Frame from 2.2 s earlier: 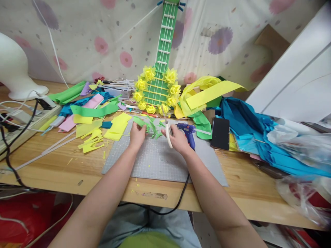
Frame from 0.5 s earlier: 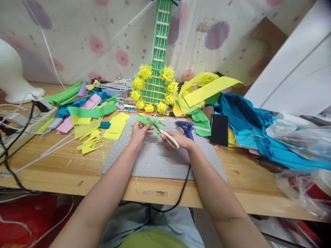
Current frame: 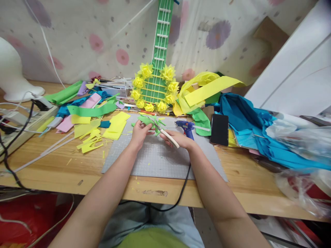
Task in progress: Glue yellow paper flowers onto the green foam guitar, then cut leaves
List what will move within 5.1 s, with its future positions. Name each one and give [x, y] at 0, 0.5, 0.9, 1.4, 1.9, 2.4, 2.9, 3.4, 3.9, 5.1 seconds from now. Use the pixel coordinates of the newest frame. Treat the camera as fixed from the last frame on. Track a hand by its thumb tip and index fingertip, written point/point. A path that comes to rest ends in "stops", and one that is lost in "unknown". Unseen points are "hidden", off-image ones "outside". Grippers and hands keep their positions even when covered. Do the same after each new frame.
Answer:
green paper strip: [145, 121] [146, 121] [146, 120] [147, 120] [148, 120] [149, 121] [150, 123] [150, 122] [148, 123] [151, 125]
left hand: [154, 124]/[149, 121] [154, 123]/[149, 122] [151, 120]/[146, 122] [150, 120]/[146, 118] [149, 120]/[147, 114] [150, 121]/[149, 114] [149, 121]/[146, 114] [146, 122]/[140, 120] [143, 119]/[135, 117] [150, 123]/[140, 111]
right hand: [159, 135]/[161, 140] [159, 136]/[163, 140] [159, 137]/[165, 140] [160, 137]/[167, 140] [161, 138]/[169, 140] [162, 138]/[168, 140] [162, 138]/[167, 140] [161, 137]/[168, 140] [161, 142]/[166, 143] [162, 138]/[168, 141]

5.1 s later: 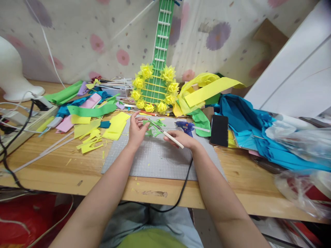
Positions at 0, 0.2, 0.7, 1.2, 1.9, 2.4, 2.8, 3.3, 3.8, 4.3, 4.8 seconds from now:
left hand: [150, 124]/[140, 112] [149, 123]/[139, 112] [146, 120]/[137, 118] [150, 122]/[141, 118] [149, 122]/[141, 119] [148, 122]/[140, 118] [148, 121]/[139, 118] [148, 121]/[139, 117] [150, 123]/[142, 117] [147, 122]/[139, 118] [139, 120]/[132, 118]
right hand: [162, 139]/[169, 141] [162, 139]/[169, 142] [162, 139]/[168, 141] [161, 139]/[168, 141] [161, 137]/[169, 139] [162, 138]/[168, 140] [162, 139]/[168, 142] [162, 139]/[168, 141] [163, 139]/[169, 141] [162, 135]/[168, 139] [164, 127]/[166, 132]

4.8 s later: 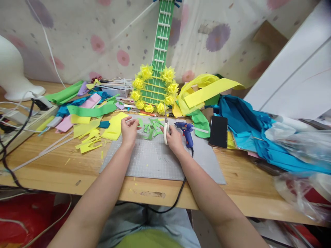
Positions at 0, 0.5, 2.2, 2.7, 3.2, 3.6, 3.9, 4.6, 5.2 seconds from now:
white-handled scissors: [166, 130] [165, 127] [170, 125] [167, 126] [171, 125] [172, 125] [172, 125] [167, 124] [152, 125]
green paper strip: [150, 130] [150, 130] [153, 124] [86, 136] [84, 147] stops
small green paper scraps: [157, 131] [157, 131] [157, 131] [157, 131] [157, 131] [162, 127] [164, 127] [152, 129] [146, 132]
left hand: [139, 120]/[131, 118] [132, 118]/[124, 114] [150, 118]/[150, 116] [94, 110]/[82, 116] [105, 119]/[105, 115] [163, 127]/[166, 125] [162, 125]/[163, 127] [152, 135]/[151, 130] [153, 136]/[151, 131]
right hand: [163, 128]/[165, 133] [163, 128]/[165, 133] [166, 125]/[168, 130] [164, 127]/[167, 132] [167, 125]/[167, 129] [168, 126]/[169, 129] [168, 125]/[169, 129] [166, 130]/[168, 128] [156, 126]/[157, 123]

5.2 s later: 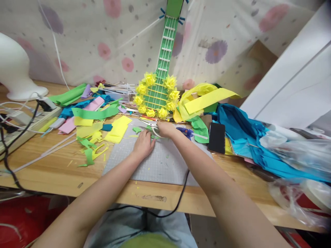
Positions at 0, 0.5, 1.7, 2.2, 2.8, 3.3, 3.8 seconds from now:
white-handled scissors: [154, 129] [159, 114] [161, 113] [158, 115] [162, 131] [157, 134] [157, 135]
small green paper scraps: [152, 136] [155, 135] hidden [115, 156] stops
left hand: [155, 140]/[153, 135] [162, 139]/[157, 128] [134, 148]/[139, 146] [135, 123]/[137, 121] [153, 127]/[153, 124] [142, 128]/[143, 126] [152, 134]/[154, 132]
right hand: [158, 130]/[158, 127] [160, 120]/[161, 116] [159, 120]/[159, 116] [153, 120]/[153, 117] [157, 134]/[165, 132] [154, 139]/[161, 135] [153, 141]/[160, 133]

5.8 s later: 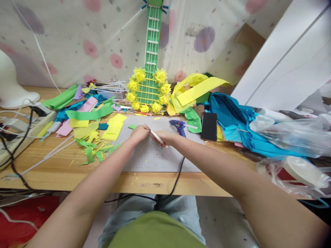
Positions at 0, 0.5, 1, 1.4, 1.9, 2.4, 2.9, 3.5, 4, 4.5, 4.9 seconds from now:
white-handled scissors: [154, 134] [156, 126] [159, 123] [151, 130] [151, 132] [152, 128] [152, 132] [156, 118] [149, 129] [148, 130] [151, 130]
left hand: [149, 132]/[150, 134] [148, 131]/[148, 123] [140, 127]/[139, 128] [144, 125]/[145, 125] [146, 126]/[147, 128] [147, 127]/[148, 128] [146, 129]/[145, 130] [145, 130]/[141, 131] [140, 125]/[135, 128] [144, 127]/[139, 129] [147, 128]/[146, 130]
right hand: [151, 141]/[155, 140] [146, 127]/[151, 128] [150, 123]/[155, 125] [144, 136]/[154, 132] [145, 136]/[150, 139] [151, 136]/[154, 135] [150, 137]/[154, 137] [147, 121]/[152, 120] [142, 137]/[152, 133] [142, 136]/[151, 134] [149, 136]/[152, 136]

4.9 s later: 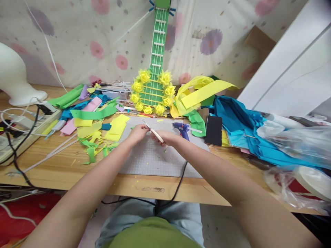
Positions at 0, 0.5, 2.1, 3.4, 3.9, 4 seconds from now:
white-handled scissors: [154, 132] hidden [149, 133] [151, 134] [159, 128] [160, 127]
left hand: [149, 130]/[149, 132] [148, 130]/[148, 132] [147, 132]/[144, 131] [148, 134]/[144, 133] [139, 124]/[137, 125] [142, 124]/[141, 125]

